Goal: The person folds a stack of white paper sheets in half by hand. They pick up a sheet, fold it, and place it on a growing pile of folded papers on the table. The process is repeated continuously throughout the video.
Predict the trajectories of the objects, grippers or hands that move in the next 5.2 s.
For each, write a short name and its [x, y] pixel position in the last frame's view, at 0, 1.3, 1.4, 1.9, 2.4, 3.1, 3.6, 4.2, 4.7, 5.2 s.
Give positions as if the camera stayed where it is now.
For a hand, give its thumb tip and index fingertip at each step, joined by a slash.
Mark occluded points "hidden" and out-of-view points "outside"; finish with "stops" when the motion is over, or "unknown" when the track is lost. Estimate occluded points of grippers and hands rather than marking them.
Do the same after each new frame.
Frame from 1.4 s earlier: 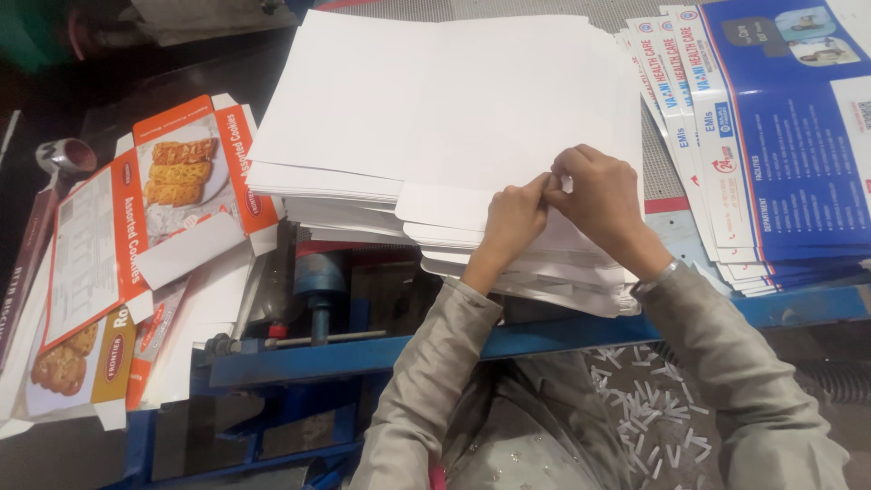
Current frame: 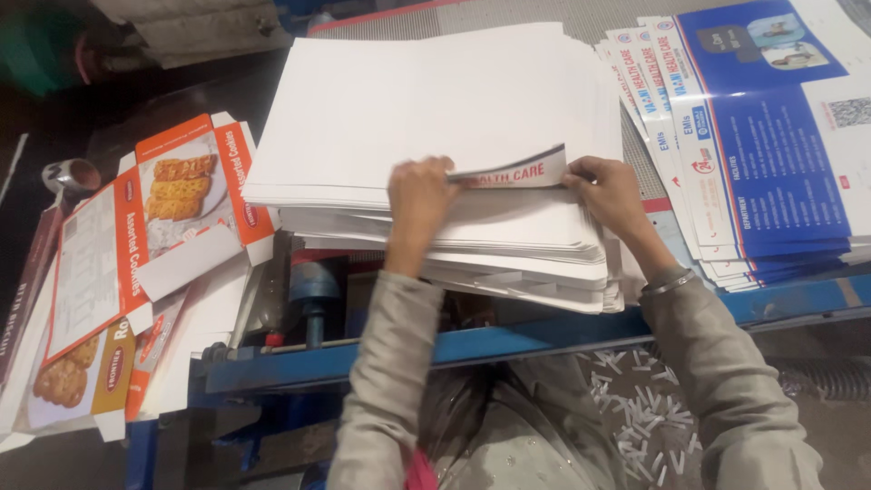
white folder sheet with blue printed side: [415, 116] [428, 111] [428, 106] [432, 123] [428, 139] [421, 135] [424, 119] [431, 145] [639, 131] [804, 121]
left hand: [478, 185]/[453, 171] [477, 195]/[473, 163] [475, 196]/[472, 163] [477, 192]/[476, 164] [474, 210]/[448, 168] [526, 200]/[518, 193] [543, 201]/[523, 210] [508, 192]/[489, 151] [505, 191]/[468, 153] [497, 197]/[467, 163]
right hand: [565, 180]/[568, 173] [476, 180]/[473, 124] [476, 190]/[472, 138] [514, 208]/[516, 164] [544, 223]/[548, 193] [533, 206]/[535, 191] [539, 212]/[546, 204] [609, 149]/[613, 153] unknown

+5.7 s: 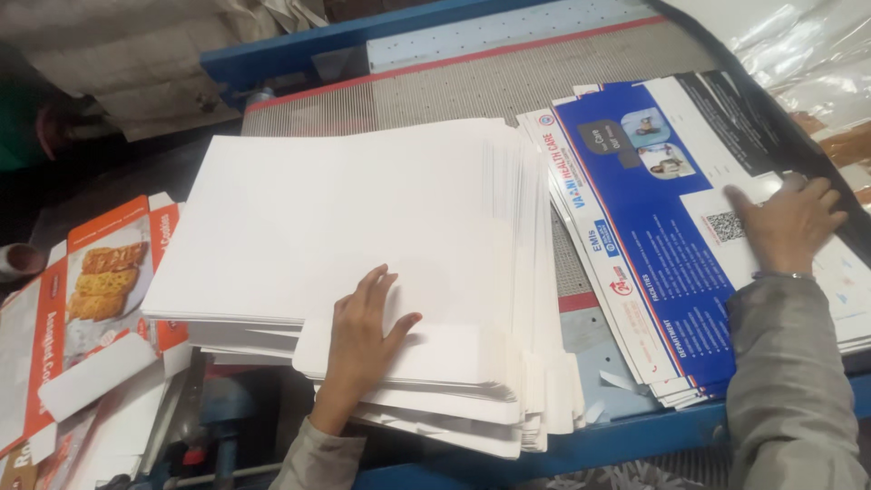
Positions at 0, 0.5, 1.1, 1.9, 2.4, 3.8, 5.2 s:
white folder sheet with blue printed side: [708, 225] [706, 214] [658, 233] stops
white folder sheet with blue printed side: [327, 238] [327, 238] [331, 247] [324, 240] [321, 240] [312, 243] [330, 218]
left hand: [418, 316]/[390, 276] [418, 320]/[392, 284] [447, 389]/[433, 318] [446, 325]/[442, 316] [449, 328]/[448, 320] [437, 320]/[435, 309] [397, 280]/[395, 242]
right hand: [730, 195]/[802, 190] [762, 188]/[817, 174] [466, 402]/[457, 348] [451, 320]/[447, 309] [448, 336]/[447, 323] [606, 373]/[610, 361] [484, 285]/[493, 286]

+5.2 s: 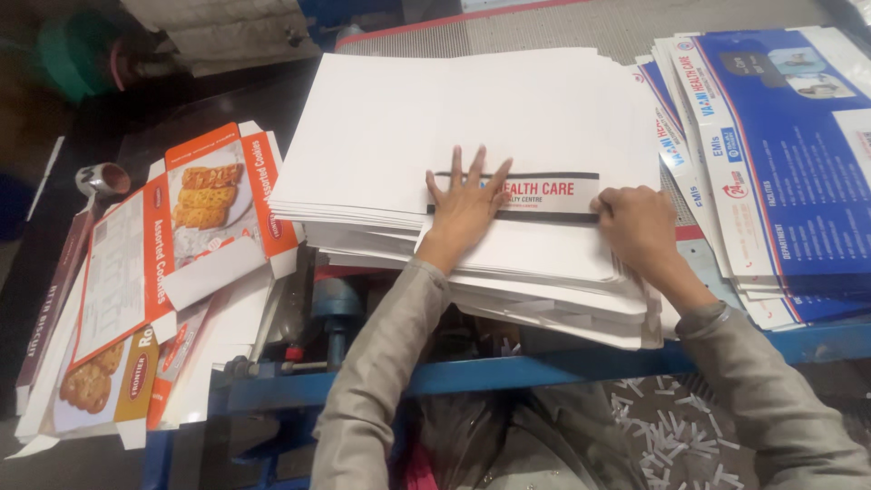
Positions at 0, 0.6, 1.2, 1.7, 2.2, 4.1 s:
left hand: [509, 193]/[508, 159] [504, 206]/[508, 177] [509, 208]/[510, 178] [487, 225]/[477, 188] [559, 222]/[548, 198] [578, 230]/[544, 167]
right hand: [595, 202]/[600, 206] [498, 211]/[494, 157] [534, 163]/[527, 123] [539, 183]/[536, 156] [565, 210]/[564, 195] unknown

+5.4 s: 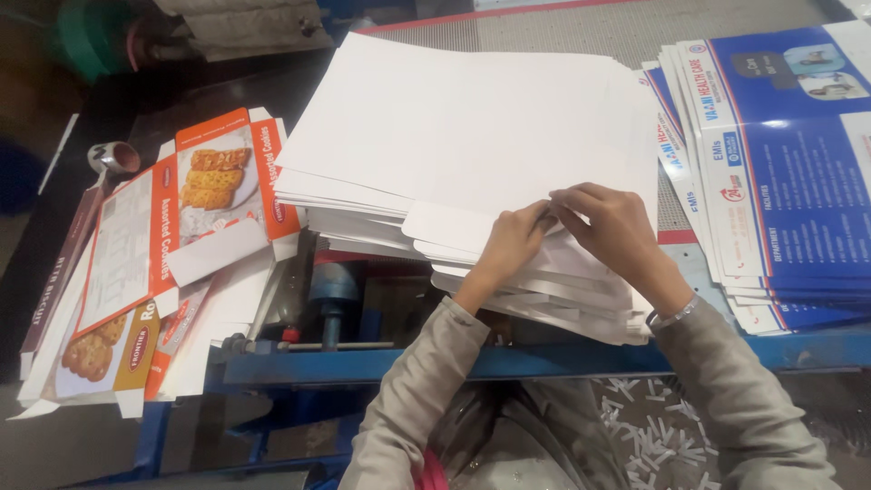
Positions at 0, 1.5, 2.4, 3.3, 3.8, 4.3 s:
white folder sheet with blue printed side: [456, 143] [445, 131] [445, 120] [444, 137] [440, 136] [453, 121]
left hand: [552, 215]/[553, 205] [567, 214]/[562, 210] [519, 176]/[505, 142] [528, 206]/[526, 166] [491, 189]/[492, 160] [552, 222]/[537, 184]
right hand: [555, 209]/[553, 197] [699, 272]/[694, 260] [591, 205]/[596, 202] [505, 194]/[509, 139] [530, 184]/[530, 154] [556, 210]/[559, 194]

